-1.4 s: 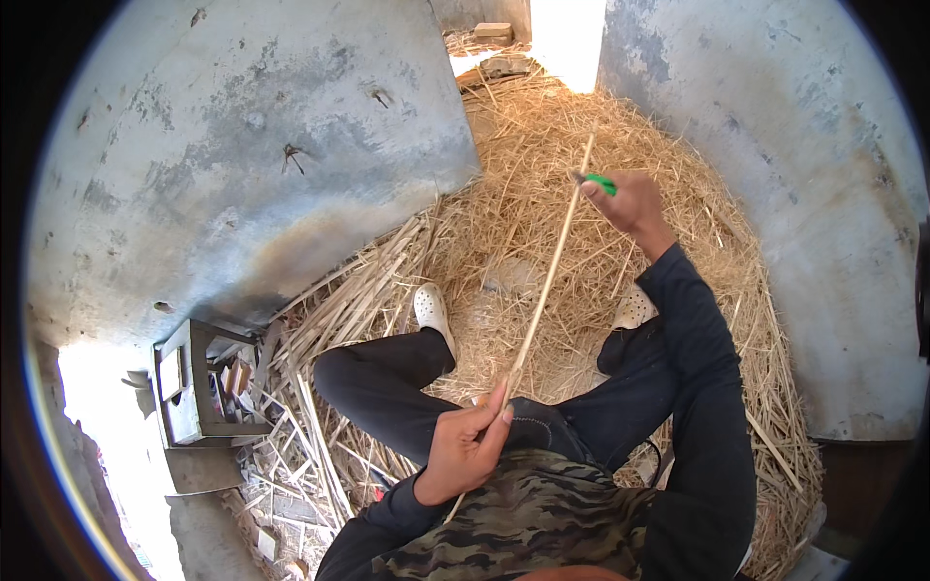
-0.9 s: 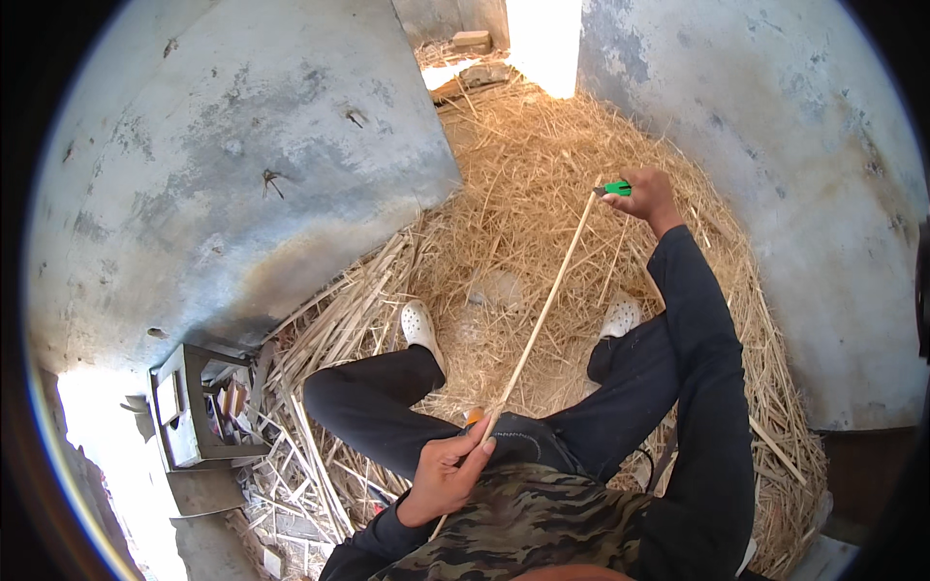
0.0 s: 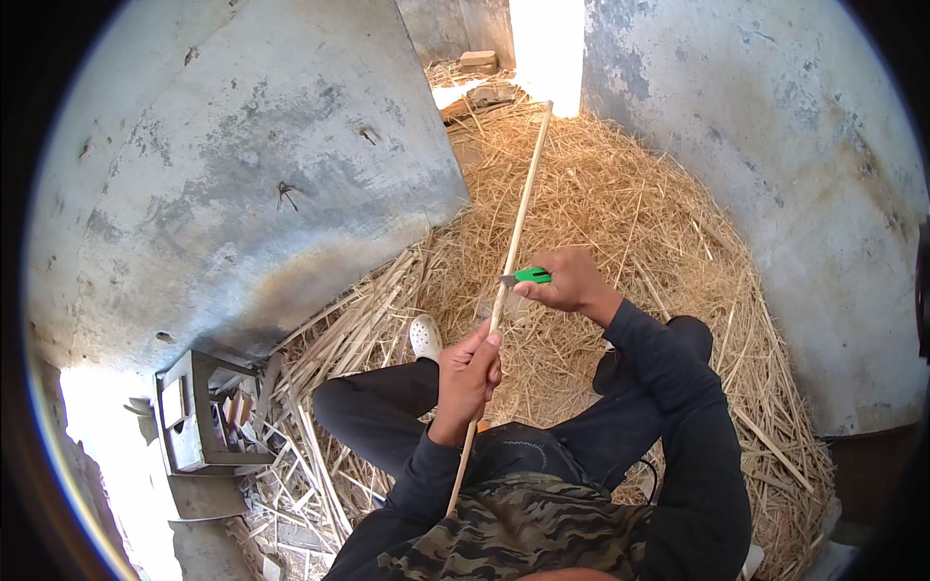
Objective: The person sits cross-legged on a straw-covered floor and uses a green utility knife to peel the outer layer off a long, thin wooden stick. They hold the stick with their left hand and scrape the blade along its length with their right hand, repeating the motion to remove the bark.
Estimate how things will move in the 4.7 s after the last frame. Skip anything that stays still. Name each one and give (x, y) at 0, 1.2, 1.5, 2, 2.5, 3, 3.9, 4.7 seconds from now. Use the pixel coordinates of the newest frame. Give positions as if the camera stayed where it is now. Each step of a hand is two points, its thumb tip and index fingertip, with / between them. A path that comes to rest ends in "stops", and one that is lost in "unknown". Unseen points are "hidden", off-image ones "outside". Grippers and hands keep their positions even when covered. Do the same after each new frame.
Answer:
long thin wooden stick: (498, 305) (515, 328) (509, 311) (505, 316) (496, 321) (511, 331) (507, 305) (497, 313)
green utility knife: (532, 276) (567, 221) (546, 258) (544, 267) (525, 293) (564, 231) (543, 277) (527, 286)
left hand: (493, 336)/(499, 316) (496, 393)/(509, 375) (488, 370)/(508, 355) (487, 357)/(509, 346) (483, 356)/(504, 346) (490, 374)/(514, 364) (498, 331)/(506, 307) (496, 344)/(493, 314)
right hand: (515, 291)/(539, 276) (553, 229)/(572, 238) (528, 271)/(559, 265) (525, 282)/(557, 282) (512, 296)/(542, 288) (548, 230)/(572, 243) (531, 282)/(557, 276) (511, 297)/(549, 286)

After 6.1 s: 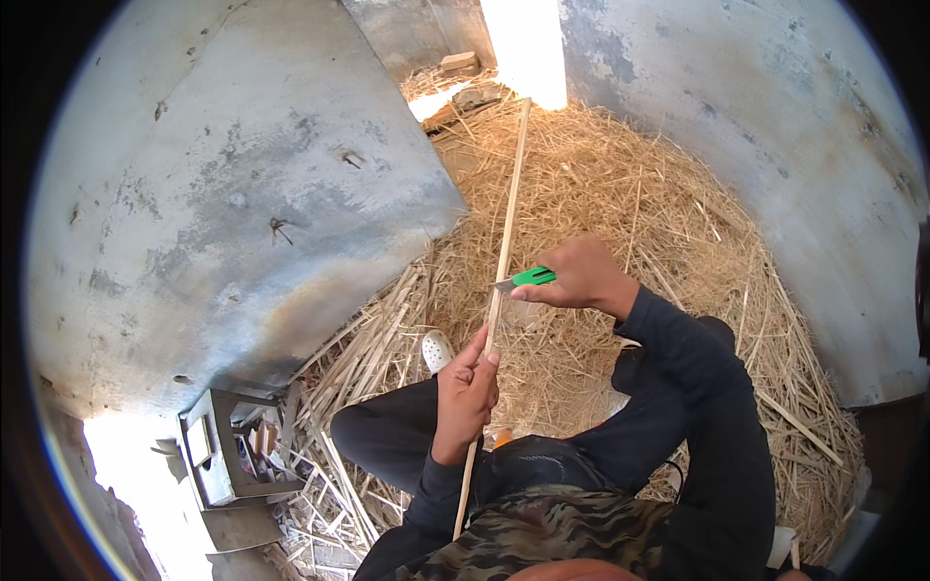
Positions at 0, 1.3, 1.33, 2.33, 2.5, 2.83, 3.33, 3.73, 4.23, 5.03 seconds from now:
long thin wooden stick: (494, 311) (499, 316) (499, 317) (572, 366) (498, 365) (492, 329) (501, 333) (513, 338) (537, 353) (501, 322)
green utility knife: (532, 277) (537, 268) (536, 269) (531, 287) (530, 290) (529, 296) (536, 272) (553, 249) (605, 173) (535, 296)
left hand: (495, 357)/(487, 326) (501, 378)/(492, 342) (501, 379)/(491, 342) (524, 465)/(528, 430) (492, 448)/(492, 423) (493, 379)/(485, 346) (499, 391)/(493, 357) (509, 400)/(503, 365) (522, 434)/(521, 400) (502, 372)/(492, 336)
right hand: (520, 294)/(561, 277) (518, 295)/(563, 268) (517, 296)/(562, 268) (630, 157)/(649, 185) (627, 156)/(652, 189) (513, 319)/(551, 297) (513, 292)/(552, 280) (530, 270)/(569, 263) (585, 178)/(616, 185) (517, 319)/(554, 294)

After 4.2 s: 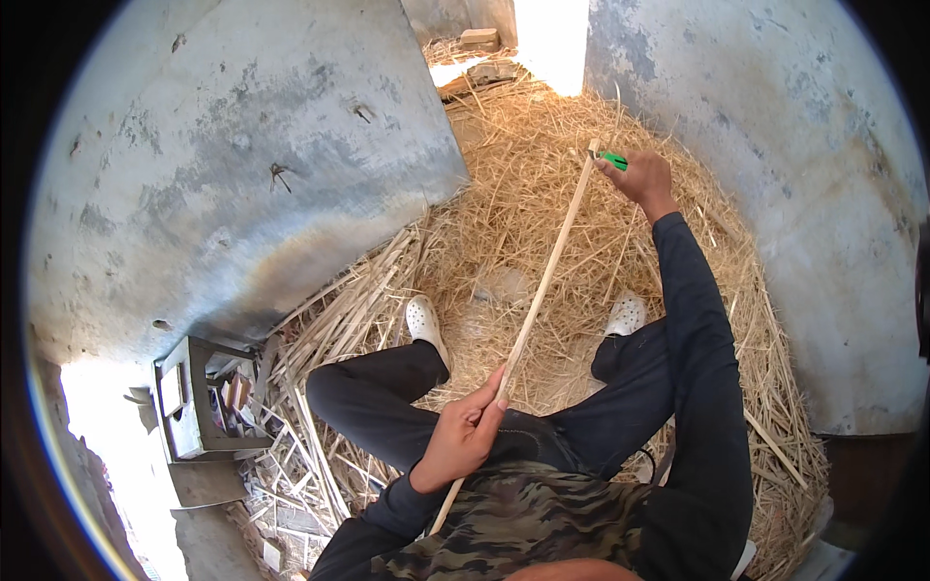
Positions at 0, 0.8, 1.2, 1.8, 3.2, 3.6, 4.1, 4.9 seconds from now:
long thin wooden stick: (529, 322) (496, 287) (519, 296) (518, 306) (491, 314) (542, 327) (502, 280) (500, 287)
green utility knife: (613, 160) (532, 266) (575, 177) (583, 176) (539, 225) (540, 228) (540, 232) (554, 193)
left hand: (506, 404)/(507, 370) (493, 338)/(485, 301) (512, 363)/(504, 321) (501, 388)/(500, 348) (487, 385)/(482, 348) (500, 423)/(497, 391) (502, 326)/(501, 296) (494, 362)/(486, 325)
right hand: (594, 161)/(622, 174) (513, 286)/(550, 268) (554, 186)/(582, 202) (562, 184)/(591, 195) (518, 239)/(533, 229) (643, 133)/(660, 170) (520, 257)/(556, 241) (527, 212)/(565, 222)

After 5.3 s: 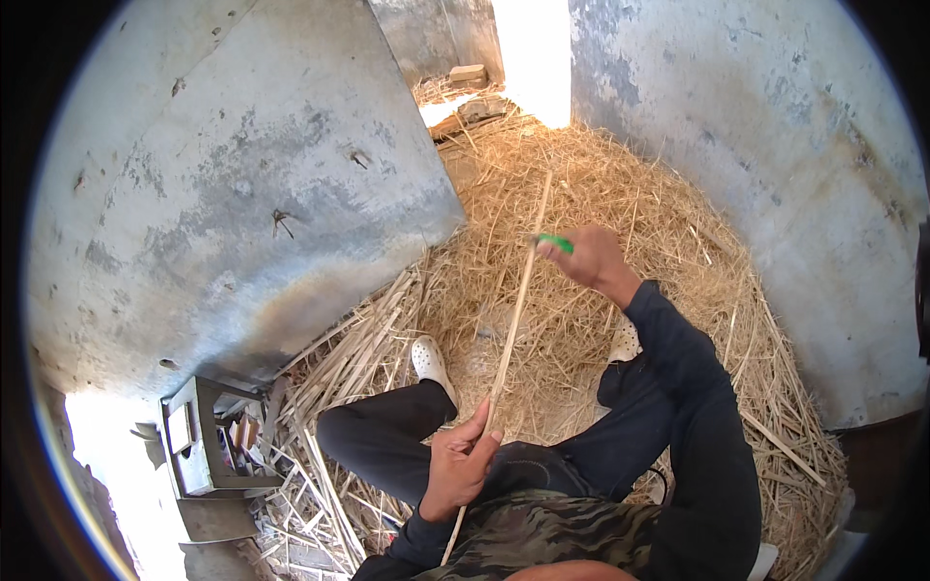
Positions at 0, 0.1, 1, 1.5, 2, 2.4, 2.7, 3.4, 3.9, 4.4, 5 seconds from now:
long thin wooden stick: (507, 350) (501, 351) (480, 392) (491, 327) (518, 348) (515, 357) (500, 356) (479, 396) (502, 363) (507, 377) (473, 363)
green utility knife: (554, 243) (539, 274) (677, 220) (526, 296) (566, 225) (564, 231) (538, 265) (556, 235) (568, 216) (583, 224) (526, 282)
left hand: (500, 432)/(493, 397) (496, 432)/(490, 397) (463, 491)/(466, 469) (484, 385)/(488, 360) (509, 420)/(508, 392) (508, 433)/(505, 400) (493, 439)/(490, 407) (453, 495)/(456, 472) (480, 461)/(477, 433) (474, 474)/(473, 446) (464, 442)/(459, 414)
right hand: (540, 254)/(562, 260) (526, 288)/(548, 284) (656, 195)/(664, 226) (511, 310)/(548, 295) (539, 240)/(571, 254) (542, 235)/(576, 252) (524, 276)/(548, 278) (652, 177)/(657, 187) (552, 224)/(584, 234) (572, 243)/(601, 225) (510, 296)/(532, 281)

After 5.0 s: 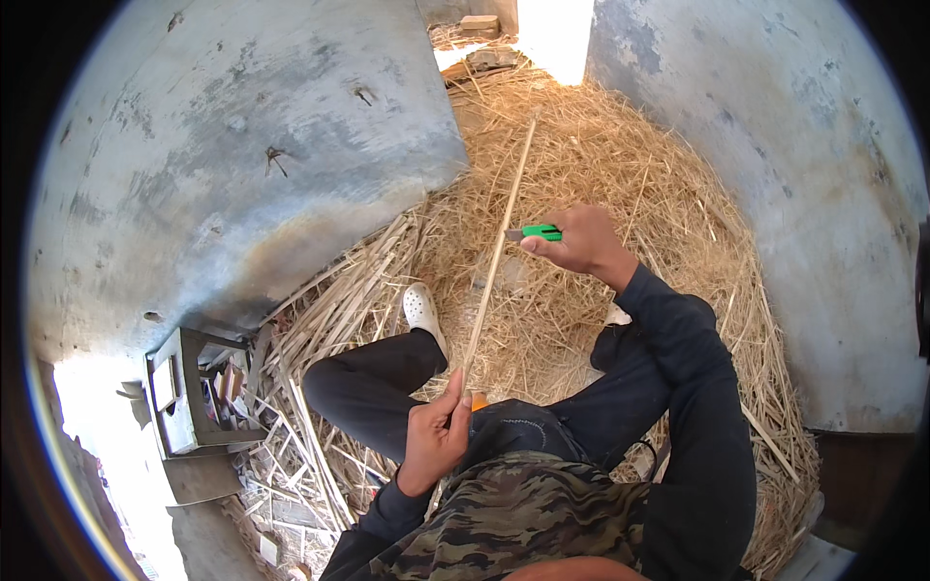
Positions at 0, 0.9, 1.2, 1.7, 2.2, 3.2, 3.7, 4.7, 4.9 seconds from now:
long thin wooden stick: (481, 314) (518, 328) (488, 330) (527, 267) (563, 248) (512, 250) (508, 238) (570, 295) (496, 233)
green utility knife: (541, 232) (597, 171) (598, 182) (591, 179) (644, 140) (528, 274) (533, 253) (684, 157) (648, 154)
left hand: (466, 399)/(462, 369) (484, 431)/(483, 399) (462, 414)/(472, 395) (530, 270)/(542, 255) (512, 354)/(525, 349) (491, 298)/(510, 315) (495, 310)/(512, 323) (490, 422)/(500, 435) (465, 347)/(484, 354)
right hand: (524, 245)/(545, 233) (580, 180)/(615, 179) (582, 179)/(611, 189) (558, 178)/(555, 198) (619, 131)/(612, 144) (511, 291)/(545, 275) (514, 276)/(552, 257) (670, 149)/(677, 171) (630, 142)/(641, 159)

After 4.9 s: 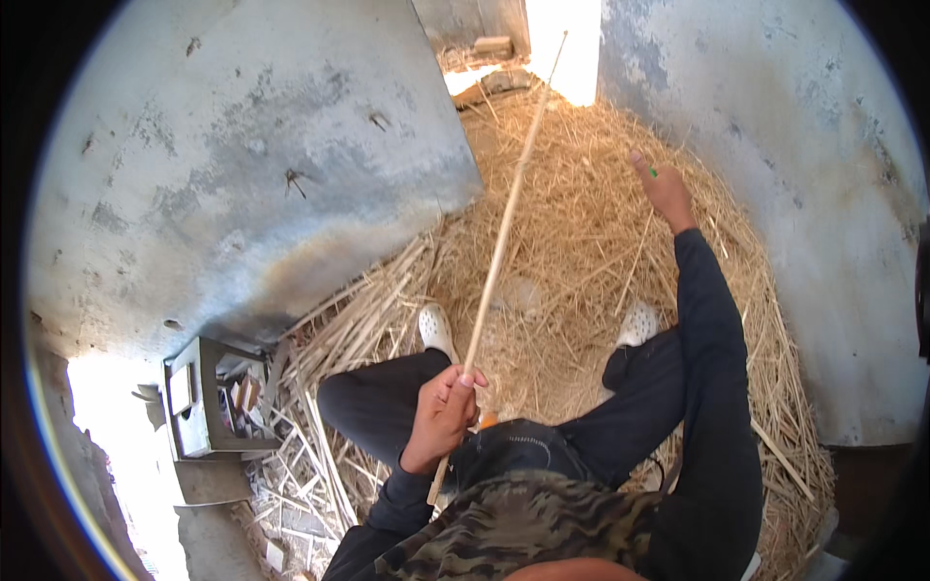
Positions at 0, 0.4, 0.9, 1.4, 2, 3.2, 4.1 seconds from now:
long thin wooden stick: (497, 259) (525, 244) (512, 247) (532, 295) (526, 286) (548, 306) (556, 285)
green utility knife: (652, 173) (546, 278) (540, 264) (604, 173) (557, 313) (593, 220) (603, 215)
left hand: (467, 368)/(486, 375) (510, 335)/(526, 338) (500, 344)/(508, 347) (506, 397)/(513, 401) (506, 393)/(503, 354) (505, 430)/(515, 389) (519, 411)/(519, 378)
right hand: (634, 162)/(646, 179) (527, 301)/(556, 275) (521, 290)/(562, 264) (592, 176)/(615, 192) (543, 324)/(576, 310) (567, 242)/(604, 240) (585, 211)/(572, 238)

